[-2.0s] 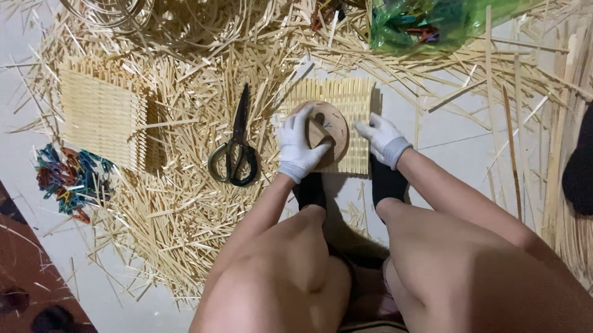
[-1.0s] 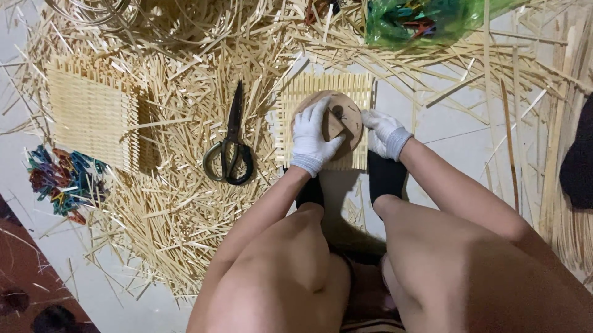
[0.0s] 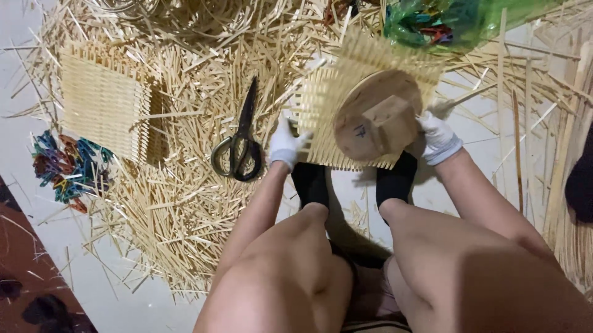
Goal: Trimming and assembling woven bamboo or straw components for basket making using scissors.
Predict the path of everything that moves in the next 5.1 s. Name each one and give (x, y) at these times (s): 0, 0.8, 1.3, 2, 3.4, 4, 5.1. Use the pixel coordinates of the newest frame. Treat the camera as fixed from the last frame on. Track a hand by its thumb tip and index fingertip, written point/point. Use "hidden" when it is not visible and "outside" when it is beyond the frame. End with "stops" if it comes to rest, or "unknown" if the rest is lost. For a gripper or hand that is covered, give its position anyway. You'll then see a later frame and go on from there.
round wooden mold with block handle: (377, 117) (351, 146) (355, 148) hidden hidden hidden hidden
woven bamboo mat: (372, 100) (342, 131) (349, 134) (333, 115) (343, 122) (347, 127) (346, 127)
woven bamboo mat: (320, 116) (179, 117) stops
left hand: (307, 135)/(285, 117) (281, 107)/(283, 98) (263, 114)/(265, 114) (184, 155)/(165, 148) (319, 157)/(337, 124) (329, 119)/(320, 81) (325, 142)/(339, 116)
right hand: (416, 114)/(399, 105) (377, 140)/(365, 126) (381, 142)/(373, 131) (352, 130)/(333, 129) (359, 161)/(354, 119) (362, 140)/(360, 75) (362, 142)/(356, 115)

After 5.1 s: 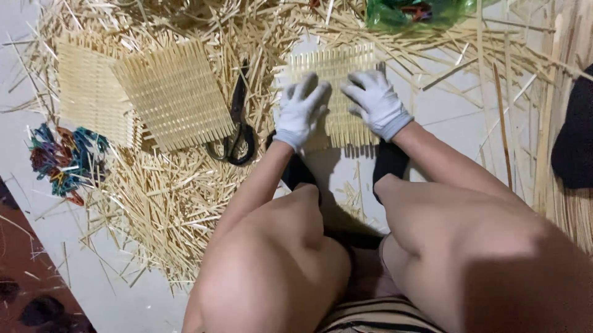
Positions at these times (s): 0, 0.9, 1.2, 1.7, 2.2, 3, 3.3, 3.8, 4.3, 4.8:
thin bamboo ring: hidden hidden hidden hidden hidden hidden hidden (276, 15) (331, 103) (335, 100)
left hand: (315, 116)/(327, 88) (339, 141)/(335, 99) (344, 139)/(334, 98) (320, 126)/(329, 90) (310, 100)/(311, 76) (207, 16)/(198, 5) outside (205, 25)/(218, 34) (293, 101)/(288, 92) (300, 101)/(293, 91)
right hand: (350, 114)/(343, 86) (338, 121)/(337, 83) (317, 80)/(316, 61) (352, 100)/(370, 75) (360, 96)/(371, 89) (361, 279)/(355, 254) (374, 225)/(363, 227) (333, 38)/(326, 4) (367, 97)/(370, 84) (369, 91)/(374, 76)

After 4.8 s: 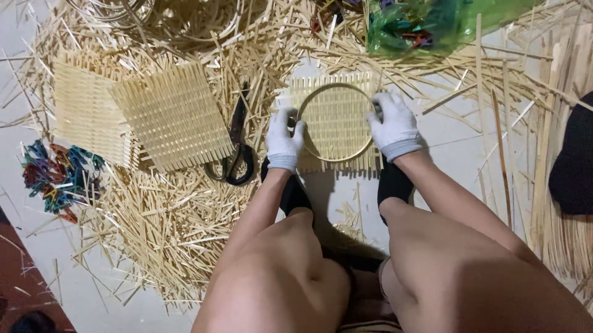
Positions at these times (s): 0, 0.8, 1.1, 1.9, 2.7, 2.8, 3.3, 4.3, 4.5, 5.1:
woven bamboo mat: (334, 123) (334, 123) (334, 123) (334, 123) (338, 140) (340, 146) (334, 148) (336, 148) stops
thin bamboo ring: (336, 122) (338, 123) (336, 118) (337, 141) stops
left hand: (301, 122)/(294, 112) (300, 122)/(295, 111) (300, 118)/(295, 102) (303, 139)/(300, 124) (318, 113)/(328, 102) (319, 112)/(329, 103) (323, 109)/(327, 104) (306, 117)/(307, 118) (306, 118)/(307, 119) (344, 180)/(351, 190)
right hand: (370, 114)/(375, 99) (369, 118)/(373, 98) (366, 114)/(370, 95) (371, 135)/(372, 118) (350, 111)/(344, 103) (351, 108)/(348, 101) (333, 101)/(340, 104) (319, 103)/(327, 107) (320, 104)/(329, 109) (281, 139)/(296, 137)

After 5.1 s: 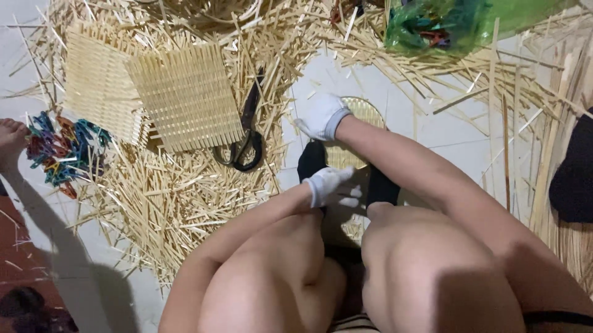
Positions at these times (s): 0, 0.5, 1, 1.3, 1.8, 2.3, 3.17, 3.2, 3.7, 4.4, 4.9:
round wooden mold with block handle: hidden hidden hidden hidden hidden hidden hidden hidden (366, 97) (383, 84) (400, 83)
woven bamboo mat: (352, 132) (354, 120) (360, 141) (350, 141) (350, 144) (349, 143) (356, 135) (357, 134) (375, 120) (388, 99) (404, 97)
thin bamboo ring: (352, 132) (357, 118) (360, 141) (351, 140) (351, 142) (350, 140) (354, 133) (354, 132) (366, 116) (382, 98) (398, 97)
left hand: (356, 171)/(361, 181) (326, 119)/(322, 119) (340, 111)/(323, 90) (327, 120)/(327, 111) (325, 120)/(327, 113) (323, 116)/(325, 110) (317, 121)/(316, 120) (318, 122)/(316, 118) (353, 129)/(347, 88) (338, 104)/(355, 89) (361, 110)/(381, 89)
right hand: (298, 124)/(311, 123) (356, 61)/(366, 81) (370, 106)/(372, 93) (359, 105)/(352, 100) (344, 103)/(349, 106) (346, 100)/(346, 96) (390, 115)/(392, 113) (390, 115)/(392, 112) (376, 114)/(379, 86) (406, 102)/(413, 89) (414, 98)/(426, 76)

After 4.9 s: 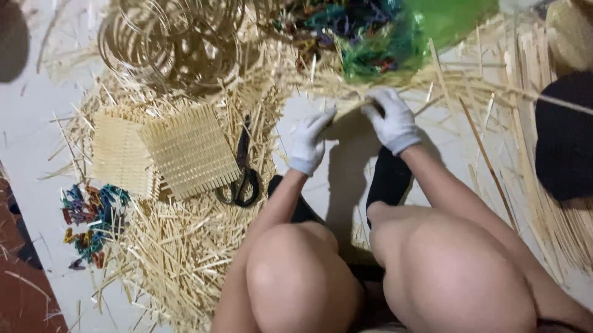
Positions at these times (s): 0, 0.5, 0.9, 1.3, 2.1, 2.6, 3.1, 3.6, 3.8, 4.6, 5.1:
round wooden mold with block handle: (347, 104) (327, 130) (319, 147) (287, 104) (312, 140) (313, 139) (313, 139) (313, 139) (314, 137) (295, 92) (280, 96)
woven bamboo mat: (348, 113) (332, 129) (323, 142) (281, 99) (316, 133) (315, 140) (315, 140) (315, 140) (316, 137) (302, 109) (291, 107)
thin bamboo ring: (348, 115) (331, 134) (324, 148) (287, 106) (317, 140) (315, 142) (315, 142) (315, 142) (316, 140) (305, 113) (294, 111)
large black scissors: (242, 166) (242, 166) (242, 166) (242, 166) (237, 163) (252, 211) (196, 211) (214, 162) (249, 144) (246, 155) (268, 154)
left hand: (322, 132)/(333, 111) (305, 157)/(307, 149) (291, 184)/(287, 172) (286, 181)/(282, 170) (240, 190)/(221, 179) (261, 223)/(257, 220) (202, 225)/(205, 223) (213, 179)/(193, 188) (247, 165)/(240, 161) (242, 172)/(232, 162) (262, 161)/(258, 158)
right hand: (362, 113)/(367, 95) (341, 160)/(340, 148) (310, 161)/(313, 124) (283, 134)/(296, 81) (312, 152)/(304, 119) (377, 167)/(376, 144) (401, 184)/(395, 162) (364, 163)/(340, 148) (349, 157)/(336, 155) (320, 114)/(313, 98) (310, 114)/(301, 103)

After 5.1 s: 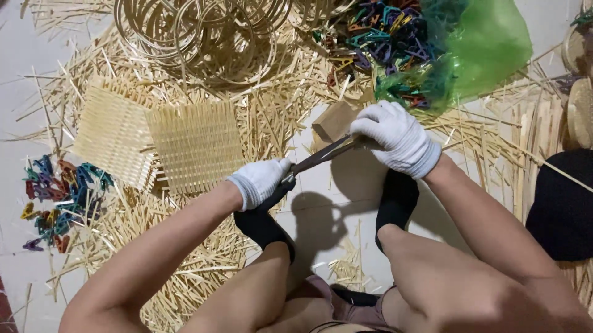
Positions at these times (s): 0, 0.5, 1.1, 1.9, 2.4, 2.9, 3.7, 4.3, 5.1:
round wooden mold with block handle: (340, 125) (349, 122) (347, 117) (350, 115) (342, 117) (339, 119) (334, 118) (338, 124) (340, 115)
woven bamboo mat: (350, 139) (360, 124) (360, 124) (369, 116) (355, 127) (351, 128) (344, 132) (347, 138) (352, 133)
thin bamboo ring: (351, 143) (359, 130) (360, 132) (368, 125) (355, 135) (351, 136) (346, 139) (348, 146) (351, 140)
left hand: (291, 179)/(284, 173) (292, 183)/(287, 186) (299, 178)/(289, 168) (293, 177)/(280, 167) (291, 181)/(286, 157) (290, 181)/(289, 161) (299, 179)/(288, 173) (293, 187)/(288, 164) (292, 181)/(285, 172)
right hand: (360, 146)/(356, 134) (371, 126)/(370, 96) (354, 141)/(371, 106) (367, 134)/(391, 69) (351, 141)/(364, 92) (344, 139)/(359, 92) (344, 137)/(356, 94) (353, 134)/(362, 115) (347, 142)/(369, 98)

